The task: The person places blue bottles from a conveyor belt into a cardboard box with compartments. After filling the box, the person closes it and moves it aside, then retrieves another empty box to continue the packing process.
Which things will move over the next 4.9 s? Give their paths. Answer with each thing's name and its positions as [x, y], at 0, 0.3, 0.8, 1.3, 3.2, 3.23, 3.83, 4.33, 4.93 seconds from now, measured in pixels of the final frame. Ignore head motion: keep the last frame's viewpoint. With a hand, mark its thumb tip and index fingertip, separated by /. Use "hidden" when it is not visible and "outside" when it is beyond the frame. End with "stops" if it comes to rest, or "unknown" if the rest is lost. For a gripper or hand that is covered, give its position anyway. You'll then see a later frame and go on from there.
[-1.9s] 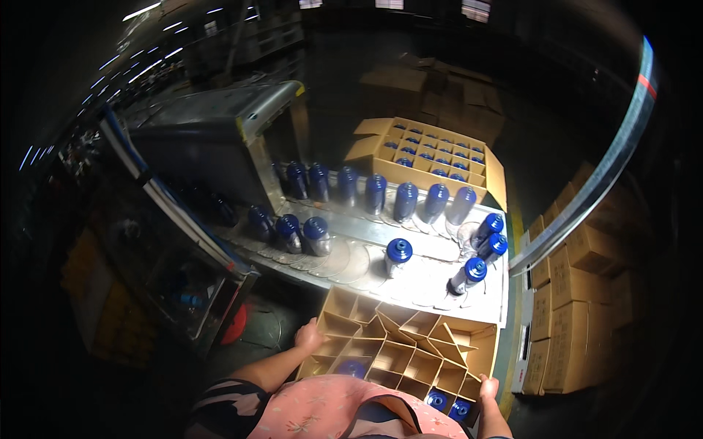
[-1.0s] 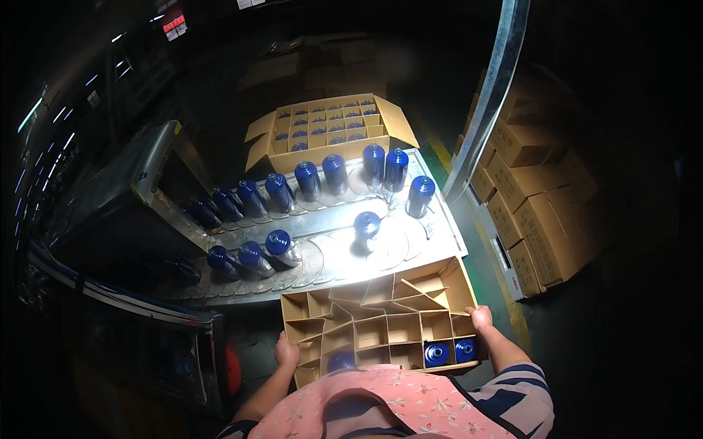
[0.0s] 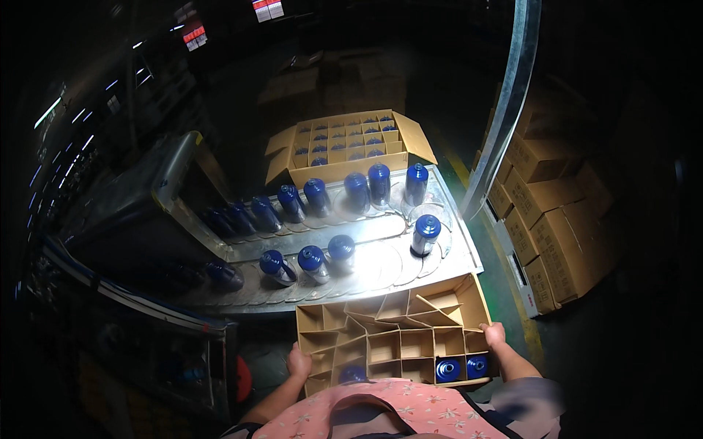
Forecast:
right hand: [481, 326]/[484, 327] [481, 326]/[484, 328] [479, 325]/[483, 327] [480, 319]/[484, 321] [478, 318]/[482, 322] [478, 318]/[482, 322] [479, 320]/[482, 320] [435, 326]/[433, 317] [445, 362]/[446, 348]

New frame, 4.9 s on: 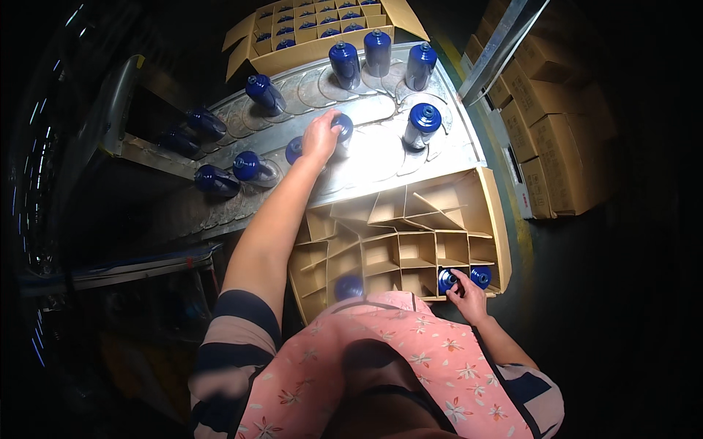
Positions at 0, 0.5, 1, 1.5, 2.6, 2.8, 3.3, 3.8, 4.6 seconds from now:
blue bottle: [349, 288] [349, 288] [334, 298] [327, 307] [397, 113] stops
blue bottle: [448, 281] [442, 289] [431, 294] [428, 310] [238, 166] [251, 144] [358, 96] stops
blue bottle: [480, 278] [480, 278] [480, 278] [480, 278] [480, 278] [480, 278] [480, 278] [480, 281] [466, 225]
left hand: [341, 128]/[337, 112] [369, 143]/[371, 128] [319, 305]/[327, 293] [313, 311]/[319, 298] [228, 219]/[226, 210] [235, 261]/[235, 254] [327, 226]/[332, 219] [322, 295]/[327, 291] [292, 268]/[273, 252]
right hand: [450, 292]/[452, 276] [442, 294]/[444, 282] [431, 298]/[433, 286] [431, 307]/[435, 296] [319, 180]/[318, 163] [285, 148]/[286, 137] [432, 187]/[431, 179] [479, 287]/[488, 273] [465, 244]/[472, 230]

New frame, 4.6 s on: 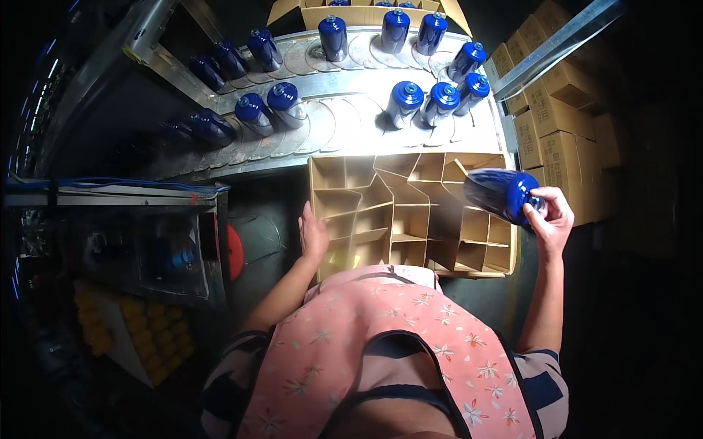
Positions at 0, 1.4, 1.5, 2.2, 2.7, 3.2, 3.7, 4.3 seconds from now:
cardboard box with dividers: [412, 217] [412, 217] [412, 217] [412, 217] [403, 215] [403, 217] [404, 232] [435, 265]
blue bottle: [505, 195] [381, 92] [386, 96] [469, 99] stops
left hand: [325, 222]/[306, 204] [330, 218]/[316, 202] [330, 222]/[317, 206] [320, 231]/[307, 214] [312, 219]/[302, 202] [300, 241]/[314, 242] [270, 318]/[259, 312] [358, 352]/[360, 346]
right hand: [523, 204]/[531, 192] [374, 81]/[374, 67] [380, 83]/[380, 73] [463, 139]/[466, 126] [509, 263]/[502, 267] [507, 270]/[495, 270] [513, 277]/[502, 271] [519, 312]/[514, 317]

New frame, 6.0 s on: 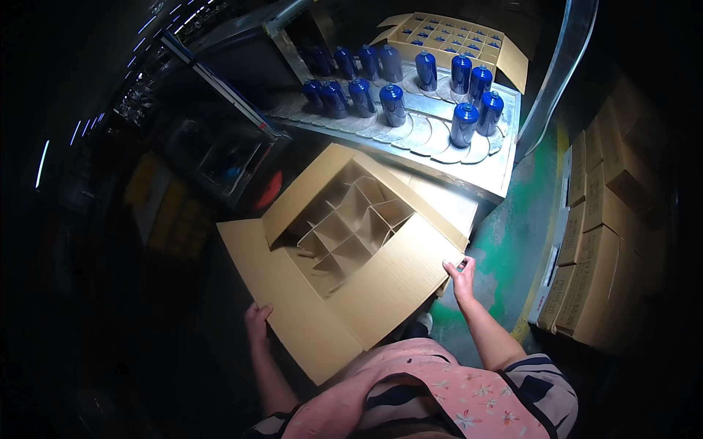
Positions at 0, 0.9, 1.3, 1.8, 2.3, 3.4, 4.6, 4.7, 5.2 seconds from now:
cardboard box with dividers: [346, 247] [371, 248] [364, 255] [373, 322] [596, 343] [612, 86] outside outside outside
left hand: [274, 304]/[274, 300] [348, 303]/[334, 305] [325, 317]/[330, 313] [321, 356]/[337, 346] [519, 362]/[517, 346] [586, 93]/[581, 95] outside outside outside
right hand: [446, 262]/[463, 257] [452, 276]/[459, 263] [428, 291]/[439, 273] [422, 422]/[415, 411] [573, 434]/[585, 427] [646, 117]/[646, 113] outside outside outside

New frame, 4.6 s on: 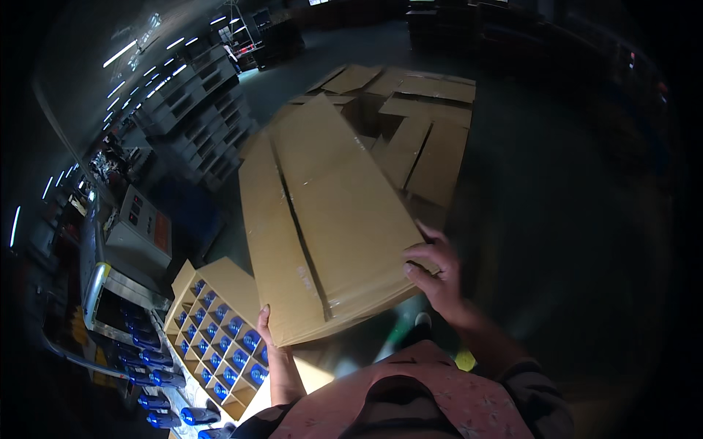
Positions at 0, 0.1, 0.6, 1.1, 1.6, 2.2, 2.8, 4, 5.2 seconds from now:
cardboard box with dividers: [324, 219] [330, 169] [318, 82] [339, 104] [339, 111] [351, 132] [349, 138] [367, 146] [367, 146]
left hand: [267, 306]/[279, 296] [266, 262]/[278, 250] [264, 121]/[265, 113] [295, 112]/[299, 119] [295, 123]/[296, 130] [313, 147]/[306, 147] [311, 146]/[306, 146] [353, 204]/[352, 207] [389, 398]/[387, 396]
right hand: [413, 269]/[414, 257] [409, 194]/[409, 182] [360, 116]/[363, 106] [348, 114]/[361, 112] [336, 118]/[355, 117] [357, 148]/[364, 150] [357, 154]/[360, 158] [464, 160]/[459, 173] [343, 288]/[336, 287]

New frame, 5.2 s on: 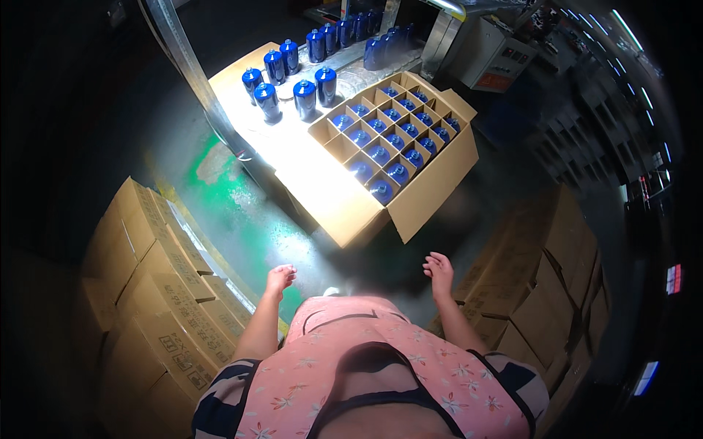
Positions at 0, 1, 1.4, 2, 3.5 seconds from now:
cardboard box full of blue bottles: [390, 148] [376, 139] stops
left hand: [290, 269]/[292, 267] [281, 207]/[285, 208] [345, 186]/[340, 198] [382, 175]/[376, 187] [392, 118]/[379, 114]
right hand: [429, 262]/[430, 254] [404, 197]/[416, 197] [388, 183]/[396, 187] [465, 203]/[457, 199] [456, 113]/[448, 107]

